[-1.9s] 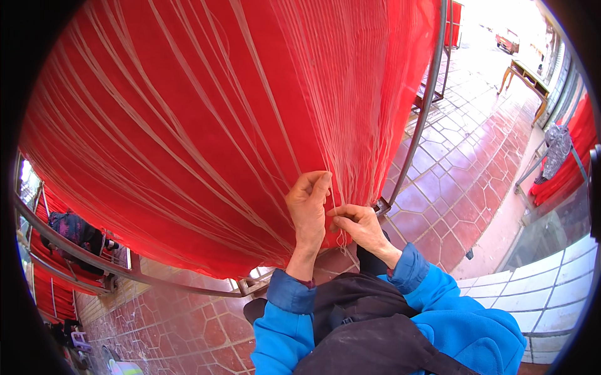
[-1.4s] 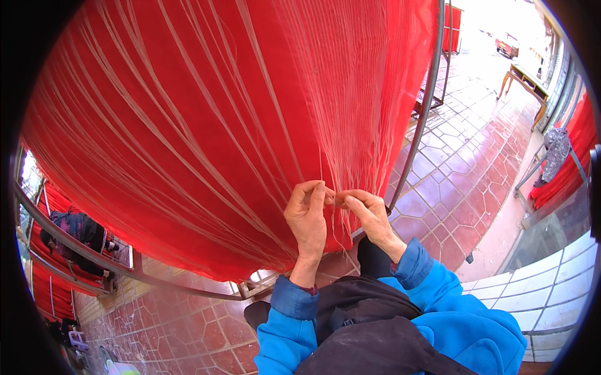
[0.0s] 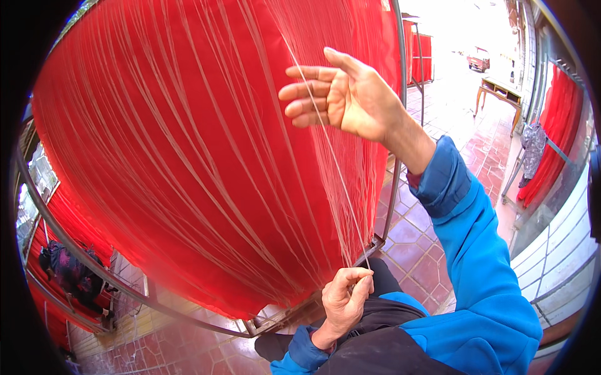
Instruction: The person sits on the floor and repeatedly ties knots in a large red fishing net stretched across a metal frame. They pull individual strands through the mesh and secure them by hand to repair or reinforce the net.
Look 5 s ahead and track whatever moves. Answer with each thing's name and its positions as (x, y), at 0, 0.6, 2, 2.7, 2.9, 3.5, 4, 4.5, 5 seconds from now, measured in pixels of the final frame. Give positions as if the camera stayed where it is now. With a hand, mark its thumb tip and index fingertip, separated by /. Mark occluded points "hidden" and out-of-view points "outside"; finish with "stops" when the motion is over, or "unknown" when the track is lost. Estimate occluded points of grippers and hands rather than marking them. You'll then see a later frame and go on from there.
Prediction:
thin pale net strand: (331, 150) (315, 98) (310, 231) (310, 224) (302, 227) (311, 219) hidden hidden hidden
thin pale net strand: hidden hidden hidden hidden hidden (338, 218) (335, 228) (328, 214) (331, 183)
left hand: (369, 277)/(368, 272) (362, 277)/(362, 273) (346, 296)/(346, 295) (336, 307)/(337, 308) (335, 307)/(333, 305) (339, 310)/(334, 305) (330, 267)/(328, 260) (337, 262)/(338, 253) (351, 280)/(355, 270)
right hand: (328, 51)/(289, 75) outside (331, 236)/(317, 245) (334, 235)/(337, 227) (331, 231)/(334, 226) (344, 232)/(344, 230) (344, 257)/(344, 255) (348, 245)/(331, 231) (341, 129)/(310, 149)

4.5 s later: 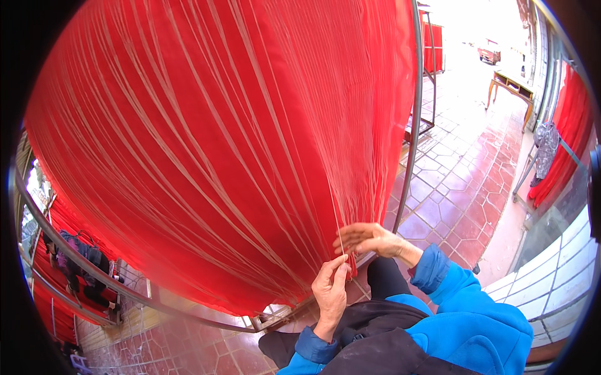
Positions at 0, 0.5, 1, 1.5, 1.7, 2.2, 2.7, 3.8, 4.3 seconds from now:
thin pale net strand: (336, 216) (339, 186) (350, 165) (334, 122) (328, 112) (325, 110) (355, 188) hidden hidden
pale bundle of net threads: hidden hidden hidden hidden hidden hidden hidden (219, 236) (205, 259)
left hand: (344, 267)/(345, 257) (358, 286)/(362, 277) (360, 302)/(364, 294) (359, 302)/(364, 294) (356, 296)/(360, 289) (352, 289)/(355, 281) (348, 295)/(347, 288) (243, 265)/(240, 261) (234, 291)/(231, 291)
right hand: (357, 249)/(339, 233) (352, 125)/(316, 148) (356, 90)/(318, 112) outside outside outside (338, 216)/(328, 216) (353, 265)/(348, 260) (345, 278)/(340, 276)

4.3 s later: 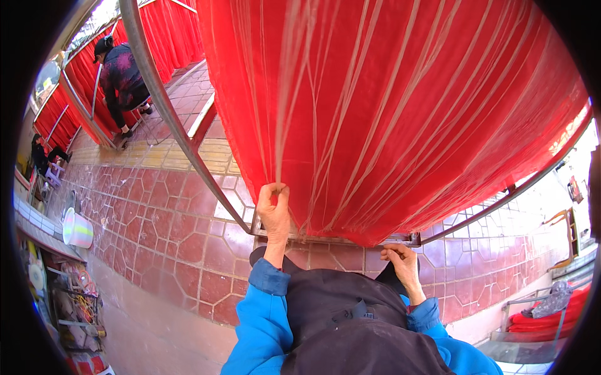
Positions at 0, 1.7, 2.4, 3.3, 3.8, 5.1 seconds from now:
pale bundle of net threads: (281, 136) (377, 85) (372, 112) (325, 146) (314, 140) hidden
pale bundle of net threads: hidden (425, 115) (432, 126) (417, 173) (433, 180) hidden
left hand: (285, 188)/(282, 186) (354, 182)/(355, 167) (365, 161)/(374, 156) (308, 238)/(310, 238) (300, 230)/(307, 236) (315, 242)/(314, 237)
right hand: (389, 251)/(385, 246) (454, 87)/(435, 76) (425, 138)/(414, 134) (378, 246)/(376, 246) (395, 239)/(386, 242) (381, 194)/(380, 185)

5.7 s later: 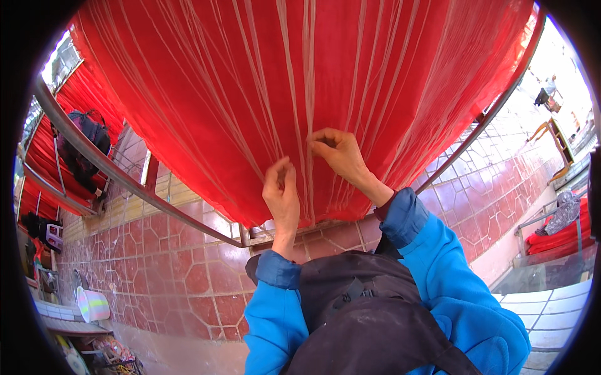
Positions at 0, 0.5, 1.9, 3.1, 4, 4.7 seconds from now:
pale bundle of net threads: (310, 117) (305, 73) (349, 78) hidden hidden hidden
left hand: (290, 170)/(287, 160) (307, 123)/(308, 113) (314, 88)/(320, 85) (310, 236)/(306, 228) (373, 194)/(372, 189) (366, 203)/(366, 200)
right hand: (312, 145)/(308, 140) (338, 72)/(321, 63) (347, 23)/(331, 23) (382, 197)/(380, 194) (373, 198)/(371, 196) (380, 194)/(380, 181)

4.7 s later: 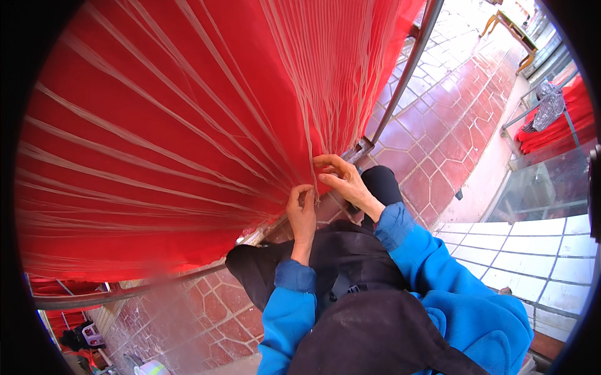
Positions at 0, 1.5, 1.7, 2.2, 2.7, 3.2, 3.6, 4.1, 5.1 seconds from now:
thin pale net strand: (308, 136) (240, 117) (225, 147) (203, 150) (206, 148) (210, 152) (201, 156) (192, 154) hidden
white bundle of net threads: hidden hidden hidden hidden hidden hidden (336, 128) (334, 131) (319, 163)
left hand: (311, 191)/(310, 187) (315, 200)/(306, 195) (282, 217)/(279, 214) (276, 226)/(279, 224) (272, 223)/(274, 226) (269, 223)/(275, 228) (250, 231)/(257, 231) (267, 227)/(263, 224) (317, 198)/(316, 198)
right hand: (320, 177)/(316, 161) (337, 161)/(310, 164) (342, 152)/(318, 158) (325, 158)/(322, 154) (312, 169)/(312, 162) (302, 175)/(297, 172) (343, 153)/(337, 156) (345, 163)/(338, 166) (328, 215)/(322, 211)

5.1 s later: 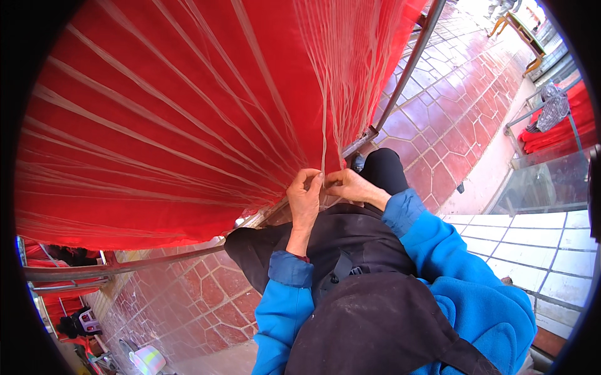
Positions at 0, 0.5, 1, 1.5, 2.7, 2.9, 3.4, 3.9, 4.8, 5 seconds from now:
white bundle of net threads: (324, 141) (322, 135) (322, 135) (319, 107) (353, 62) (385, 59) (540, 68) hidden (347, 55) (346, 64)
left hand: (320, 174)/(320, 174) (316, 181)/(315, 181) (302, 186)/(303, 185) (311, 131)/(318, 123) (357, 154)/(361, 146) (384, 200)/(385, 194) (424, 301)/(427, 304) (430, 330)/(442, 343) (356, 182)/(351, 177) (352, 177)/(347, 168)
right hand: (331, 193)/(325, 190) (330, 173)/(323, 171) (339, 179)/(332, 178) (319, 207)/(314, 207) (377, 74)/(346, 80) (416, 117)/(386, 126) unknown

